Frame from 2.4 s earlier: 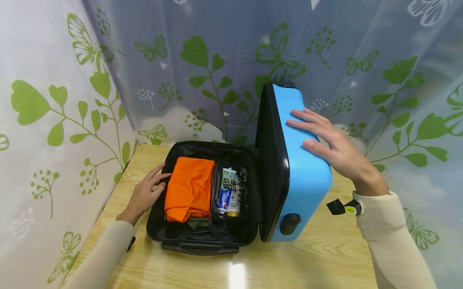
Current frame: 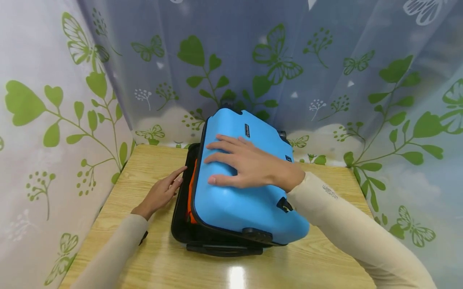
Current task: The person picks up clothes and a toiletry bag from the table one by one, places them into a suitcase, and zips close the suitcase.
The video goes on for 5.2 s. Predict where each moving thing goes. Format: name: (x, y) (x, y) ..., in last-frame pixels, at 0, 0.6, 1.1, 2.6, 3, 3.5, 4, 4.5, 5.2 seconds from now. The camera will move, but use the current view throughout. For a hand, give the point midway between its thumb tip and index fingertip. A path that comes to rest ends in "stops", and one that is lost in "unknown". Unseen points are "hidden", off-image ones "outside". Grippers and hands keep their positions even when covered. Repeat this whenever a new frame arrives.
blue hard-shell suitcase: (245, 181) (240, 188) (244, 191) (246, 190) (246, 191) (243, 190) (234, 189) (231, 190) (231, 192)
left hand: (187, 171) (188, 171) (192, 171) (195, 163) (197, 164) (198, 161) (198, 153) (197, 154) (188, 171)
right hand: (209, 170) (196, 194) unknown

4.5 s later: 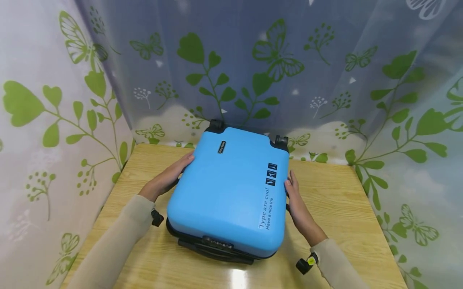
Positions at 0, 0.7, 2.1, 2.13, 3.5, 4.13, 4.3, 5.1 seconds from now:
blue hard-shell suitcase: (231, 189) (232, 191) (235, 194) (235, 194) (240, 192) (240, 193) (240, 193) (242, 187)
left hand: (197, 153) (188, 170) (185, 178) (186, 177) (195, 160) (180, 179) (180, 180) (179, 166)
right hand: (287, 172) (287, 151) (291, 157) (291, 158) (311, 167) (307, 156) (307, 155) (311, 170)

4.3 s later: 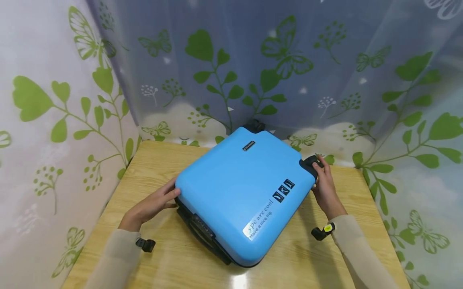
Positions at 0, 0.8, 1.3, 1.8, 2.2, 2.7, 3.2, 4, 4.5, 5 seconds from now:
blue hard-shell suitcase: (245, 193) (247, 187) (248, 181) (249, 179) (249, 179) (249, 179) (249, 174) (249, 170) stops
left hand: (185, 179) (184, 164) (191, 148) (194, 145) (194, 157) (194, 160) (199, 149) (200, 145) (199, 158) (199, 177)
right hand: (313, 156) (317, 172) (316, 183) (315, 182) (310, 176) (307, 179) (307, 181) (307, 176) (289, 179) (264, 184)

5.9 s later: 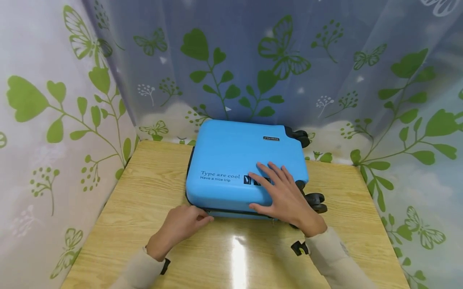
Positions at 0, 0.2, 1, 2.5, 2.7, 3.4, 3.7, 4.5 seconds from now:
left hand: (211, 217) (211, 218) (206, 215) (185, 177) (186, 176) (189, 161) (192, 153) (200, 165)

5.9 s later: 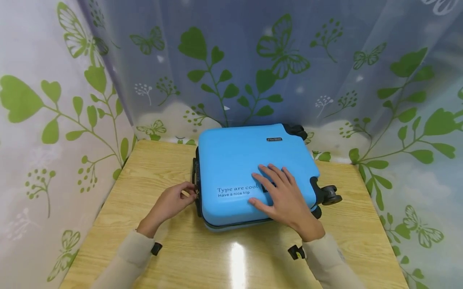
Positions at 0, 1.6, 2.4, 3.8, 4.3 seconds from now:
left hand: (199, 191) (195, 161) (193, 158) (207, 132) (207, 133)

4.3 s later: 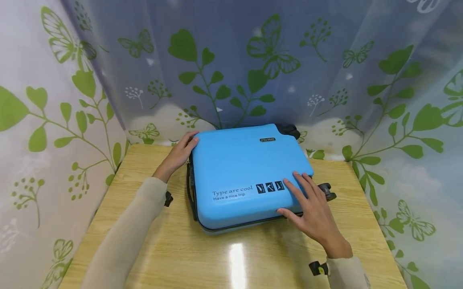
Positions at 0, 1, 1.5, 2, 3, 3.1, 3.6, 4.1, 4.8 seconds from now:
blue hard-shell suitcase: (252, 177) (248, 181) (248, 185) (249, 186) (249, 186) (249, 186) (250, 183) (250, 183) (252, 179)
left hand: (200, 135) (193, 147) (192, 155) (188, 162) (182, 182) (181, 178) (182, 167) (183, 166) (189, 152)
right hand: (280, 193) (285, 192) (290, 192) (283, 186) (246, 187) (247, 187) (246, 187) (247, 195) (248, 196)

